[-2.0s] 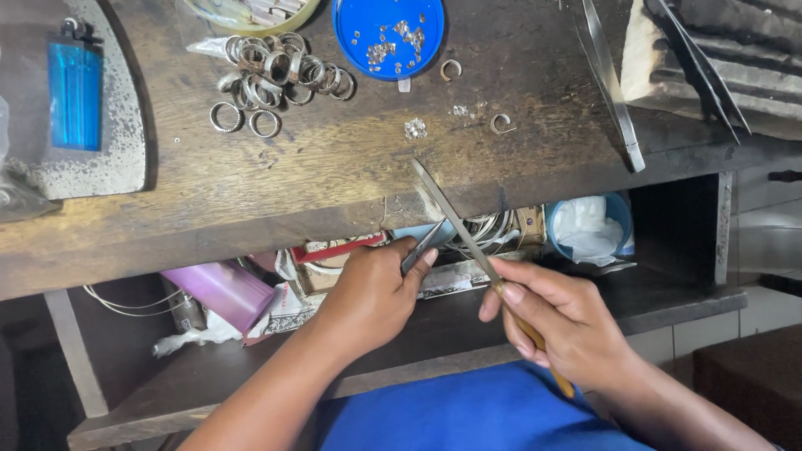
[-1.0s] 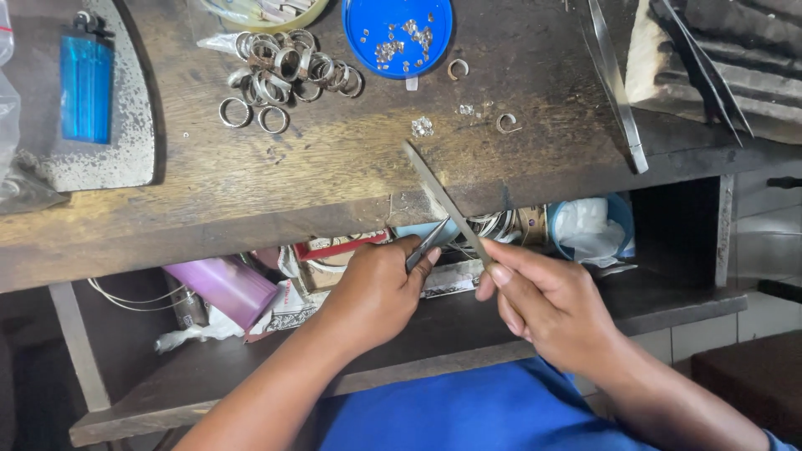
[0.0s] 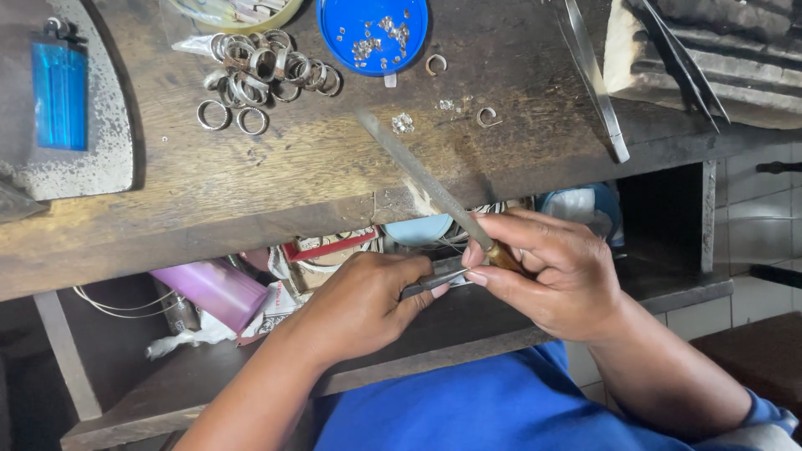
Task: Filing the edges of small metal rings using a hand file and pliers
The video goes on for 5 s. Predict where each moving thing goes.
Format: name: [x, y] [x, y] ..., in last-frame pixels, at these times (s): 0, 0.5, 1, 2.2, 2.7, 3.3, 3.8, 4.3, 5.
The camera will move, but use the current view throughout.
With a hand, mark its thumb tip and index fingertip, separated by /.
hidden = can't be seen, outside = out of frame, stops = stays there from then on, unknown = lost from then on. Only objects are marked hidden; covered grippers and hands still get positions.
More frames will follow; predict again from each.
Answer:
hand file with wooden handle: [464, 219] [464, 215] [480, 209] [491, 260] [489, 260] [469, 239] [464, 211] [499, 165] [528, 102]
pointed metal pliers: [425, 284] [425, 282] [404, 251] [407, 247] [406, 247] [406, 247] [407, 248] [421, 262] [403, 262]
tiny metal ring: [466, 269] [466, 267] [435, 221] [437, 215] [437, 215] [437, 215] [437, 221] hidden hidden
left hand: [442, 294]/[424, 292] [443, 292]/[423, 292] [418, 252]/[404, 266] [422, 247]/[415, 260] [421, 247]/[416, 258] [421, 248]/[416, 258] [422, 252]/[410, 264] [408, 280]/[404, 267] [428, 263]/[404, 286]
right hand: [473, 271]/[475, 220] [468, 266]/[471, 218] [501, 268]/[493, 216] [526, 291]/[503, 256] [525, 293]/[501, 258] [501, 272]/[477, 237] [505, 249]/[482, 214] [492, 233]/[504, 172] [516, 167]/[511, 97]

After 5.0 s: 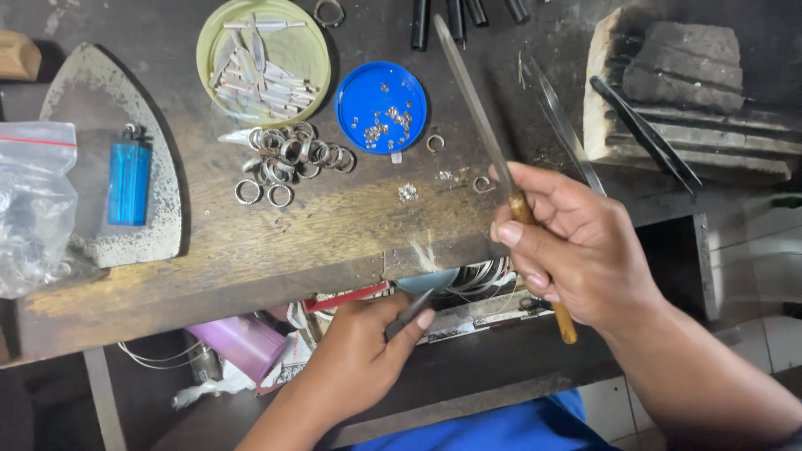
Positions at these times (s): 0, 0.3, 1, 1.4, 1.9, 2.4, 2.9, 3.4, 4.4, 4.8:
hand file with wooden handle: [505, 179] [484, 153] [511, 142] [493, 138] [451, 139] [418, 132] [532, 108] [456, 154] [463, 150] [452, 158]
pointed metal pliers: [405, 317] [348, 231] [311, 212] [304, 222] stops
left hand: [427, 318]/[407, 339] [394, 235]/[381, 275] [364, 207]/[359, 252] [357, 216]/[347, 255] [355, 211]/[348, 254] [351, 210]/[344, 254] [353, 212]/[349, 258] [355, 218]/[351, 259] stops
right hand: [499, 234]/[491, 174] [485, 190]/[470, 144] [496, 198]/[498, 136] [482, 200]/[483, 135] [448, 194]/[456, 134] [420, 184]/[424, 125] [497, 165]/[509, 112] [481, 191]/[470, 139] [482, 182]/[474, 142] [463, 184]/[461, 143]

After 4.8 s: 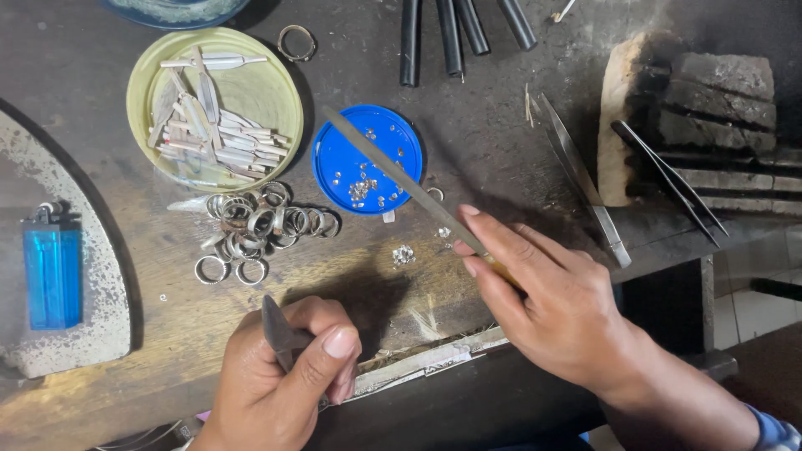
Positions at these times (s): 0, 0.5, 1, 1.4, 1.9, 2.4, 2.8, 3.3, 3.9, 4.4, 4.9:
hand file with wooden handle: [457, 229] [403, 212] [525, 221] [502, 255] [496, 251] [492, 250] [483, 262] [493, 270] [492, 274] [487, 272] [508, 257]
pointed metal pliers: [279, 338] [283, 338] [411, 373] [419, 358] [420, 354] [417, 354] [417, 360] [420, 374] [422, 377] [420, 368] [406, 368]
tiny metal ring: hidden hidden [493, 285] [465, 335] [456, 321] [455, 321] [452, 316] [462, 339] [462, 343] [458, 327] [433, 331]
left hand: [349, 329]/[343, 376] [349, 332]/[339, 370] [433, 381]/[417, 388] [430, 371]/[412, 361] [429, 369]/[409, 363] [426, 366]/[405, 365] [436, 371]/[412, 387] [444, 382]/[413, 399] [446, 384]/[413, 399] [438, 376]/[414, 390] [425, 374]/[416, 375]
right hand: [472, 259]/[469, 214] [457, 247]/[434, 202] [501, 288]/[485, 208] [479, 333]/[462, 241] [468, 329]/[459, 239] [473, 319]/[457, 241] [470, 345]/[447, 254] [469, 360]/[452, 266] [469, 364]/[452, 268] [471, 361]/[451, 266] [525, 327]/[503, 247]

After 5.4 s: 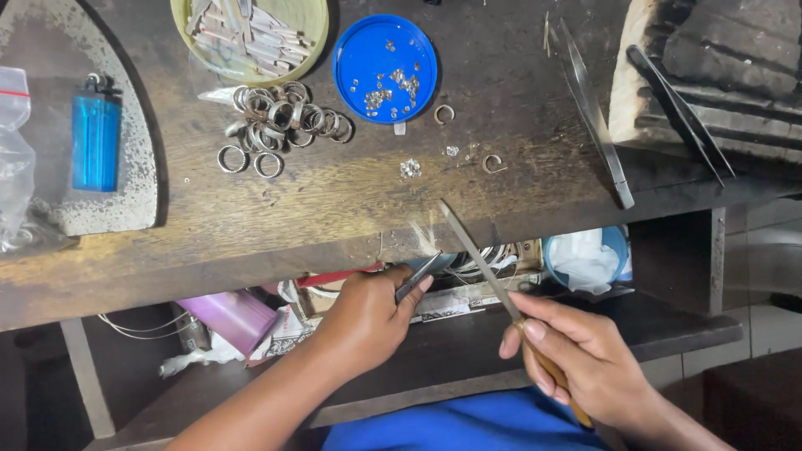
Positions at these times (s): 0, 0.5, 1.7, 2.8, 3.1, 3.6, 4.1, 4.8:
hand file with wooden handle: [506, 301] [476, 292] [496, 307] [473, 276] [495, 303] [489, 300] [470, 232] [470, 238]
pointed metal pliers: [412, 281] [412, 280] [413, 279] [412, 278] [412, 280] [412, 280] [418, 303] [424, 320]
tiny metal ring: [441, 252] [442, 252] [444, 251] [442, 251] [445, 252] [444, 251] [454, 280] [462, 302]
left hand: [425, 282]/[416, 285] [425, 281]/[415, 292] [424, 282]/[416, 291] [423, 281]/[412, 294] [422, 281]/[410, 296] [423, 281]/[415, 289] [439, 312]/[422, 325] [447, 336]/[430, 336]
right hand: [533, 329]/[510, 288] [502, 322]/[479, 281] [523, 335]/[500, 294] [503, 309]/[478, 267] [522, 331]/[499, 289] [512, 330]/[490, 287] [467, 297]/[484, 233] [464, 306]/[469, 241]

